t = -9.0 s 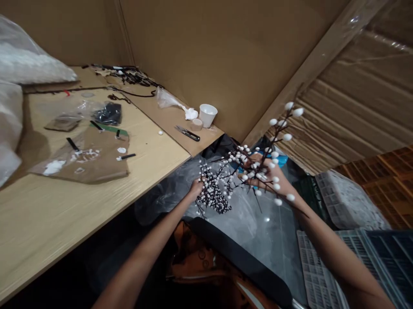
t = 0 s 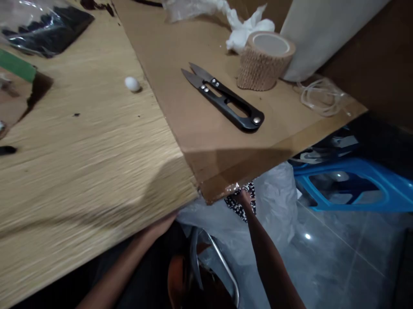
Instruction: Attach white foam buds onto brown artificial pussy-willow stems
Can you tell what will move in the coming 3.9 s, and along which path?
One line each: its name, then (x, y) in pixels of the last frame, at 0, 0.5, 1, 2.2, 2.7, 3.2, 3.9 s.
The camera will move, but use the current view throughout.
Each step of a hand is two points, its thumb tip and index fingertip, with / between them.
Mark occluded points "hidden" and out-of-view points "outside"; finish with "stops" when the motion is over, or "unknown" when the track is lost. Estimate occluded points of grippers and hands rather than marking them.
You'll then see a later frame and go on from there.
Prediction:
bunch of white-budded brown willow stems: hidden (259, 214) hidden (289, 269) hidden hidden hidden
right hand: (234, 193)/(237, 191) (249, 201)/(251, 190) unknown

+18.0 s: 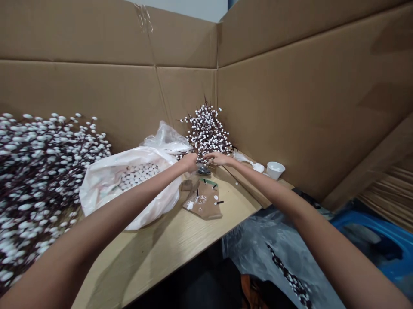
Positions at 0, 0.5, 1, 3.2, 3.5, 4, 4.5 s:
left hand: (200, 169)/(197, 168) (206, 174)/(204, 172) (204, 172)/(202, 168) (255, 261)/(254, 271) (251, 260)/(252, 268) (252, 263)/(253, 269) (252, 264)/(253, 269)
right hand: (215, 168)/(208, 162) (226, 180)/(218, 182) (218, 236)/(215, 239) unknown

